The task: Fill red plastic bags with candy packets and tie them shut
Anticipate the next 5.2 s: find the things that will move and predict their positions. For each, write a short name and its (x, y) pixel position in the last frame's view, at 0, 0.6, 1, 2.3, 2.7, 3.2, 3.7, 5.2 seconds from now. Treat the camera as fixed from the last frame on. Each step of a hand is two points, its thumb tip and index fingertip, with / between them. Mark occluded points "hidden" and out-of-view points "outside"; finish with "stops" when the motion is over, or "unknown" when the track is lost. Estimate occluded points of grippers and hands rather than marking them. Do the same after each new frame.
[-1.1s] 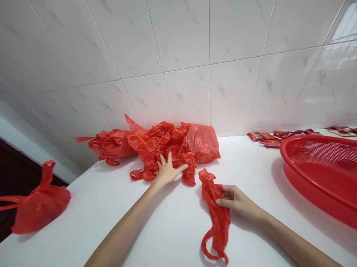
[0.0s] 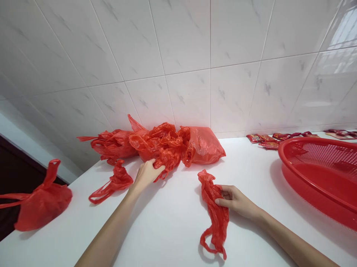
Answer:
red plastic bag with handles: (215, 211) (215, 211) (216, 210) (216, 202) (217, 201) (212, 177) (217, 176) (223, 190)
twisted red plastic bag: (114, 183) (114, 183) (114, 183) (173, 127) stops
crumpled red plastic bag: (167, 159) (182, 139) (181, 148) stops
left hand: (162, 166)/(159, 167) (186, 149)/(183, 145) (174, 162)/(166, 148) (190, 140)/(185, 124) (216, 191)/(212, 170) (188, 176)/(186, 176) (191, 176)/(189, 178) (201, 184)/(211, 184)
right hand: (213, 200)/(208, 198) (214, 202)/(208, 198) (215, 199)/(208, 194) (216, 192)/(211, 189) (217, 194)/(209, 184) (238, 169)/(242, 172) (252, 160)/(259, 157) (232, 179)/(230, 179)

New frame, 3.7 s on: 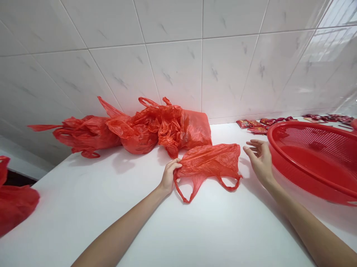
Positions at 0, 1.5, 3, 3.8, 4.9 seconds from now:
red plastic bag with handles: (209, 163) (216, 177) (203, 178) (202, 170) (196, 176)
left hand: (183, 165)/(180, 167) (194, 173)/(204, 172) (185, 190)/(180, 196) (184, 185)/(188, 170) (183, 167)/(190, 165)
right hand: (244, 145)/(250, 142) (225, 166)/(222, 165) (211, 181)/(205, 184) (220, 173)/(218, 161) (210, 184)/(202, 178)

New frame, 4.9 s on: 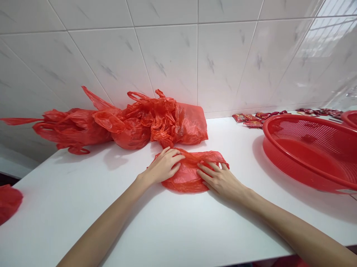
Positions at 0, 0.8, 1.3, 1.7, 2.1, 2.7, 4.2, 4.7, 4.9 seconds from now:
red plastic bag with handles: (191, 171) (195, 170) (200, 165) (198, 165) (200, 163) (201, 162) (205, 159) stops
left hand: (178, 162)/(185, 160) (189, 168)/(193, 163) (183, 174)/(186, 177) (176, 172)/(179, 176) (183, 164)/(185, 162) (183, 171)/(181, 172) (186, 163)/(190, 164) (181, 169)/(188, 158) (182, 170)/(193, 163)
right hand: (206, 178)/(198, 172) (205, 174)/(200, 168) (212, 168)/(212, 163) (209, 170)/(211, 160) (210, 167)/(213, 172) (216, 169)/(223, 173) (219, 158)/(217, 159) (213, 163)/(221, 152) (215, 162)/(218, 151)

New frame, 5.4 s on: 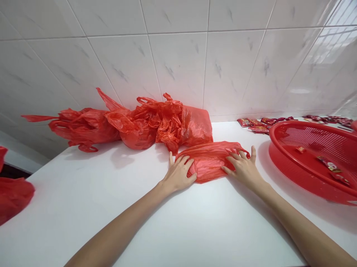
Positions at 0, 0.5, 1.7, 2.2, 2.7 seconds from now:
left hand: (194, 171)/(195, 162) (192, 169)/(192, 171) (192, 172)/(195, 161) (194, 169)/(197, 163) (199, 171)/(198, 160)
right hand: (223, 163)/(226, 163) (226, 161)/(227, 166) (234, 161)/(225, 158) (228, 160)/(224, 158) (221, 166)/(219, 160)

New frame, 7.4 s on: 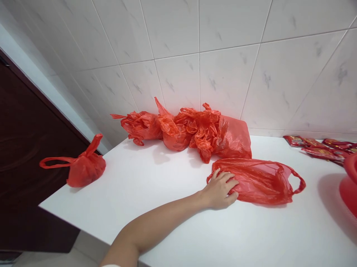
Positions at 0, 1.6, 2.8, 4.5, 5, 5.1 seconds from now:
red plastic bag with handles: (257, 181) (253, 180) (249, 177) (250, 177) (247, 174) (246, 174)
bunch of yellow and red candy packets: hidden (323, 164) (241, 176) stops
left hand: (237, 194)/(239, 186) (236, 193)/(240, 186) (231, 187)/(235, 175) (230, 187)/(235, 175) stops

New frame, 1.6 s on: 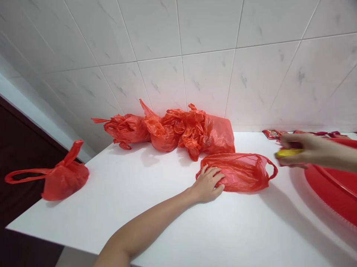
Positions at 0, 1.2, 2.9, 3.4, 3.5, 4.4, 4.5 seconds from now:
red plastic bag with handles: (237, 172) (234, 170) (235, 170) (232, 168) (231, 167) (233, 170) (229, 170)
bunch of yellow and red candy packets: (289, 152) (227, 170) stops
small red and white candy packet: hidden hidden hidden outside outside (267, 164) (238, 166)
left hand: (223, 186)/(226, 179) (218, 182)/(221, 170) stops

